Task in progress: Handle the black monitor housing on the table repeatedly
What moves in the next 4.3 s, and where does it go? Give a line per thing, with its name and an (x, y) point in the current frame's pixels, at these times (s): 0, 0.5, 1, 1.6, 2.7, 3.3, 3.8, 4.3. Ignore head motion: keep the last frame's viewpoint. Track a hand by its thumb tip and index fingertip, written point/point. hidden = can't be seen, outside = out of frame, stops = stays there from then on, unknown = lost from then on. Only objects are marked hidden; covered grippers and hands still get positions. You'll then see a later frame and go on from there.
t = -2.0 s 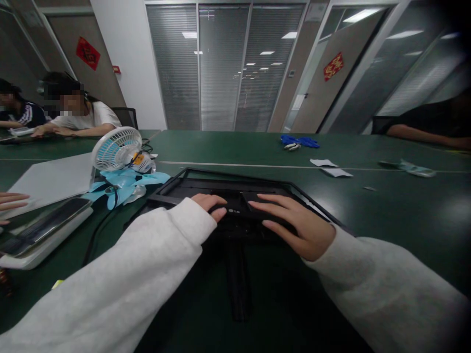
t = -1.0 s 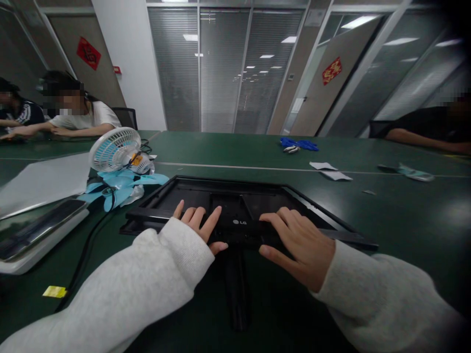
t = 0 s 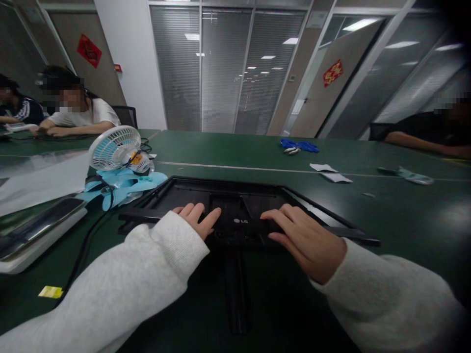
black LG monitor housing with bezel and stand neck: (235, 213) (235, 214) (235, 214) (234, 214) (234, 214) (234, 214) (238, 212) (253, 205)
left hand: (206, 224)/(218, 209) (206, 225)/(218, 211) (206, 227)/(218, 215) (213, 234)/(223, 219) unknown
right hand: (273, 231)/(263, 221) (273, 231)/(261, 221) (272, 234)/(258, 222) (277, 238)/(265, 228) (272, 254)/(250, 224) (285, 258)/(256, 235) (288, 254)/(258, 231) (287, 238)/(269, 214)

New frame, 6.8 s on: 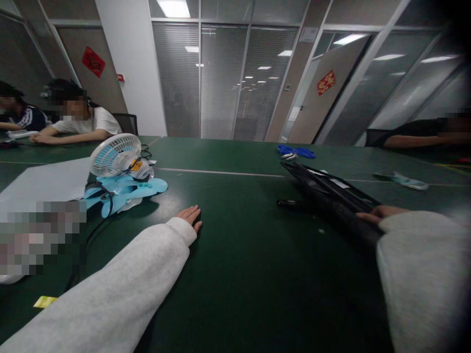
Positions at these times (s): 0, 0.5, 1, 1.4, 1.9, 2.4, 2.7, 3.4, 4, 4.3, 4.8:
black LG monitor housing with bezel and stand neck: hidden (342, 200) (355, 208) (335, 201) (273, 195) (248, 207) (248, 214) (245, 215) (244, 214) (246, 217) (247, 217)
left hand: (199, 222)/(199, 210) (199, 222)/(199, 210) (199, 222)/(200, 210) (200, 222)/(201, 211) (198, 217)/(200, 200) (207, 222)/(214, 214) (211, 241)/(214, 229) (218, 215)/(210, 223) (207, 216)/(206, 208) (217, 225)/(212, 216) (216, 225)/(212, 219)

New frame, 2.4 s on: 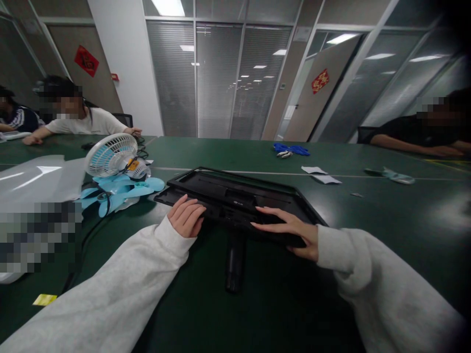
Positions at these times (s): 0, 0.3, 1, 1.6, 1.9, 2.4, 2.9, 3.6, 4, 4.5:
black LG monitor housing with bezel and stand neck: (240, 202) (240, 209) stops
left hand: (201, 217)/(208, 209) (206, 234)/(208, 223) (212, 209)/(204, 218) (202, 212)/(201, 205) (211, 219)/(206, 212) (210, 220)/(206, 214) (208, 226)/(205, 214) (200, 225)/(202, 218) (199, 221)/(202, 214) (201, 224)/(205, 214)
right hand: (289, 248)/(257, 225) (293, 254)/(263, 231) (278, 234)/(259, 213) (288, 232)/(266, 220) (314, 240)/(287, 229) (310, 239)/(284, 229) (300, 237)/(277, 223) (296, 240)/(267, 226) (297, 235)/(270, 219) (300, 239)/(272, 223)

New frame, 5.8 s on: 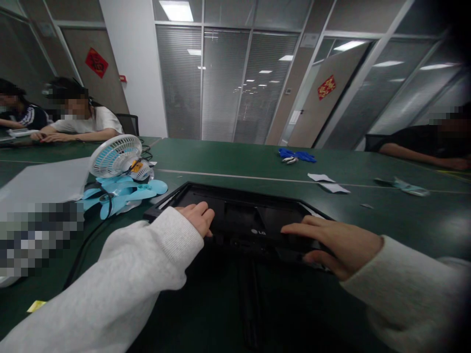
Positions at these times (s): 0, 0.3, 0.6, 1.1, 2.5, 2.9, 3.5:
black LG monitor housing with bezel and stand neck: (245, 220) (245, 219) (245, 219) (245, 220) (242, 222) (235, 222) (235, 222)
left hand: (206, 229)/(208, 219) (206, 228)/(208, 220) (206, 227)/(207, 221) (202, 231)/(206, 224) (200, 236)/(206, 225) (192, 240)/(195, 229) (198, 242)/(200, 233)
right hand: (314, 252)/(282, 231) (312, 250)/(280, 231) (312, 248)/(280, 230) (308, 250)/(276, 232) (304, 255)/(269, 238) (291, 257)/(258, 237) (282, 258)/(258, 238)

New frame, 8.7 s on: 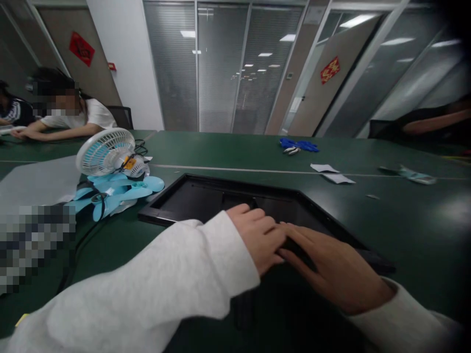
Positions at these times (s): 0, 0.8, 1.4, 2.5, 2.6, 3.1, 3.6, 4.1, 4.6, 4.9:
black LG monitor housing with bezel and stand neck: (247, 214) (254, 228) (266, 211) (393, 213) (393, 212) (393, 211) (390, 212) (389, 213) (380, 215) (331, 209)
right hand: (287, 254)/(276, 227) (292, 270)/(286, 239) (297, 247)/(294, 227) (391, 226)/(405, 233) (396, 224)/(406, 230) (406, 226)/(419, 236) (403, 228)/(414, 236) (376, 230)/(380, 224) (357, 237)/(352, 216) (323, 241)/(312, 218)

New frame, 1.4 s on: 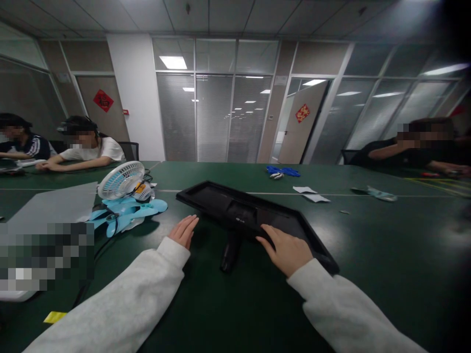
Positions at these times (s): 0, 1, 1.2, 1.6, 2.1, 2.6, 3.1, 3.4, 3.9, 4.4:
black LG monitor housing with bezel and stand neck: (244, 216) (332, 217) (331, 216) (333, 216) (333, 218) (330, 217) (324, 219) (290, 216) (230, 219) (227, 231)
left hand: (190, 231)/(197, 221) (189, 236)/(195, 236) (189, 236)/(196, 236) (190, 236)/(196, 236) (190, 236)/(196, 236) (190, 237)/(195, 236) (190, 237)/(196, 236) (190, 235)/(197, 234) (195, 234)/(199, 220) (202, 252)/(208, 244)
right hand: (263, 237)/(263, 226) (330, 225)/(344, 231) (332, 224)/(344, 229) (339, 225)/(353, 233) (340, 227)/(352, 234) (323, 230)/(329, 227) (314, 237)/(310, 223) (288, 240)/(281, 224) (269, 256)/(248, 241) (279, 264)/(261, 253)

